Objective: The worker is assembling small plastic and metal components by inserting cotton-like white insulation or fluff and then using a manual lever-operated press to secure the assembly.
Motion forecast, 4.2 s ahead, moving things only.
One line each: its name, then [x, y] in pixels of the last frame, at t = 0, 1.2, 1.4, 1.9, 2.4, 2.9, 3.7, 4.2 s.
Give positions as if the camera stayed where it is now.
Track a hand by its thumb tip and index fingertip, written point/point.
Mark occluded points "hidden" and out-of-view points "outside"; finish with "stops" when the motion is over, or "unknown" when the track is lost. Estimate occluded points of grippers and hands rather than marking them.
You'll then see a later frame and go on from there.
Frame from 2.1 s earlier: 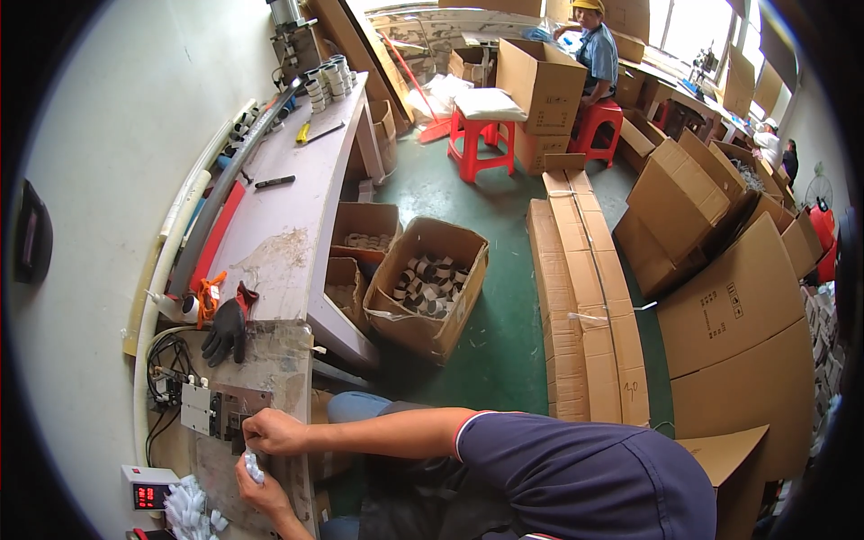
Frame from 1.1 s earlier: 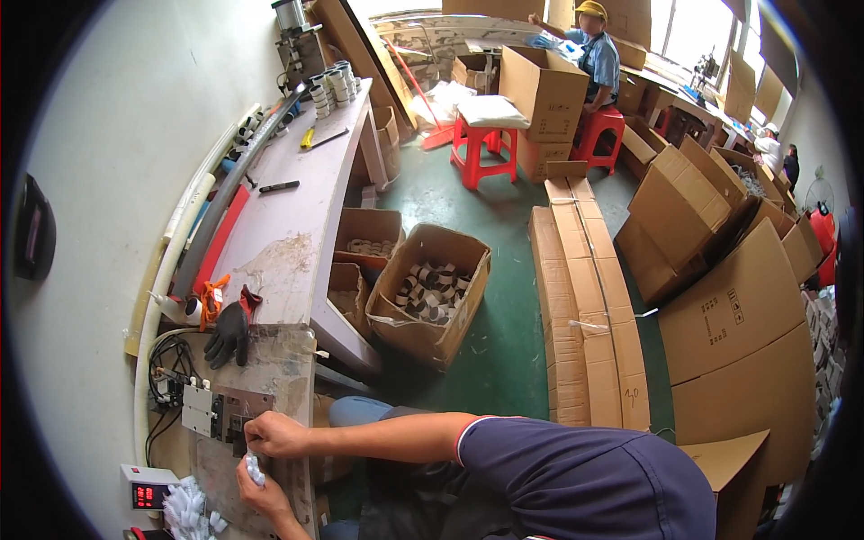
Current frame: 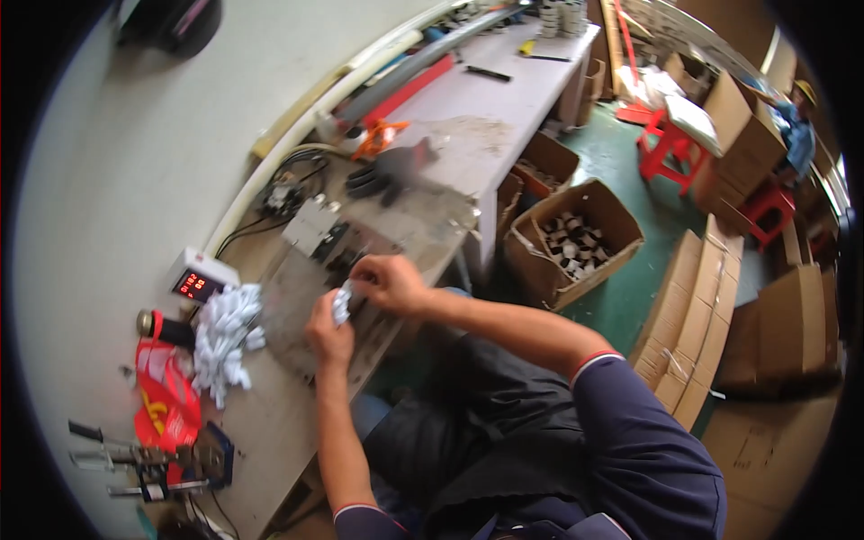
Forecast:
right hand: [360, 285]/[357, 275] [386, 255]/[393, 250] stops

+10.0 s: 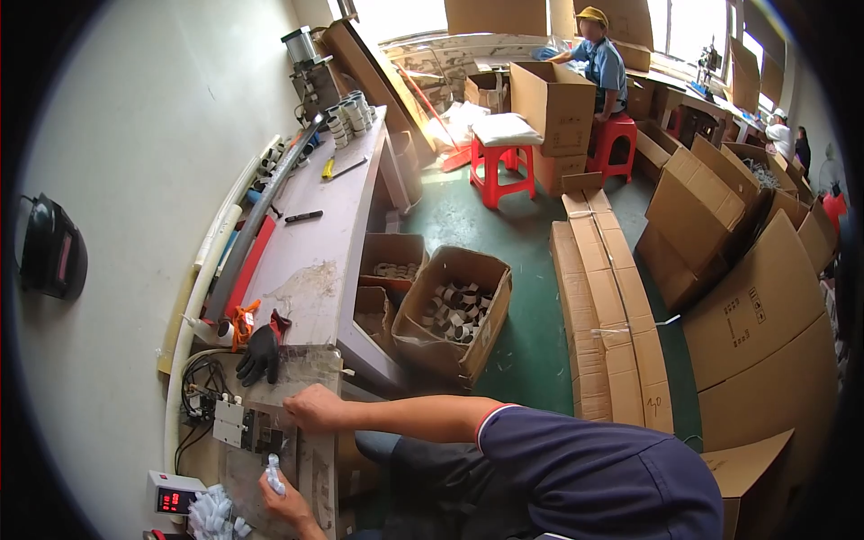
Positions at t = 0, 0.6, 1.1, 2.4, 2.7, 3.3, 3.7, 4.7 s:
white bristle brush bunch: [274, 475] [279, 535] outside outside outside outside outside outside
left hand: [276, 472]/[268, 473] [283, 527]/[281, 529] outside outside outside outside outside outside
right hand: [294, 417]/[297, 411] [292, 411]/[298, 404] [291, 397]/[297, 394] unknown

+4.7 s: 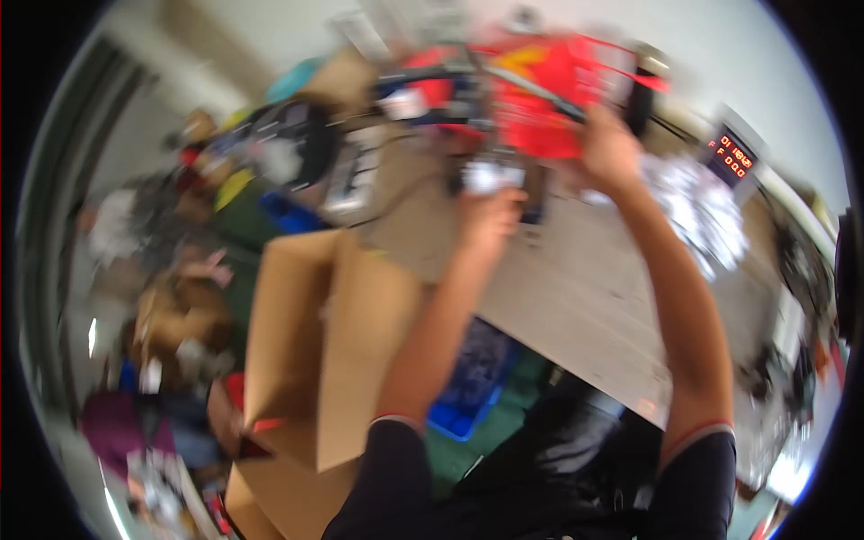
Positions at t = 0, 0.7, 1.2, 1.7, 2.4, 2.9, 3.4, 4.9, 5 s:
white bristle brush bunch: [491, 175] [504, 171] [481, 218] [282, 330] hidden hidden hidden hidden hidden
press lever with black grip: [578, 113] [587, 114] outside outside hidden hidden hidden hidden hidden
left hand: [513, 184]/[514, 190] [521, 184]/[518, 182] [495, 226]/[496, 213] [301, 325]/[292, 311] [689, 253]/[703, 243] [692, 244]/[697, 225] [696, 234]/[693, 209] [751, 409]/[747, 406] [748, 410]/[744, 406]
right hand: [577, 127]/[590, 122] [603, 131]/[603, 114] [650, 146]/[651, 95] [681, 418]/[687, 405] [730, 409]/[736, 406] [729, 408]/[736, 403] [726, 405]/[736, 400] [725, 430]/[731, 426] [725, 426]/[727, 425]

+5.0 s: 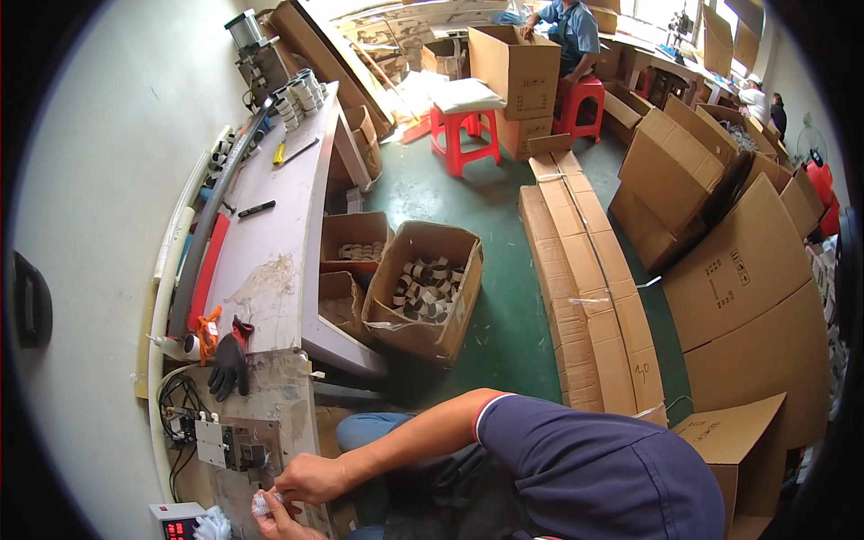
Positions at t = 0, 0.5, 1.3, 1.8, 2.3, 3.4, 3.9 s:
small white bristle brush: [262, 504] [260, 466] [262, 454] stops
left hand: [266, 493]/[270, 489] [238, 524]/[245, 518] [227, 529]/[226, 519] [227, 527]/[234, 521] [228, 527]/[236, 521] [227, 525]/[228, 517] [227, 524]/[228, 517]
right hand: [292, 502]/[292, 493] [282, 468]/[287, 462] [282, 458]/[287, 452] stops

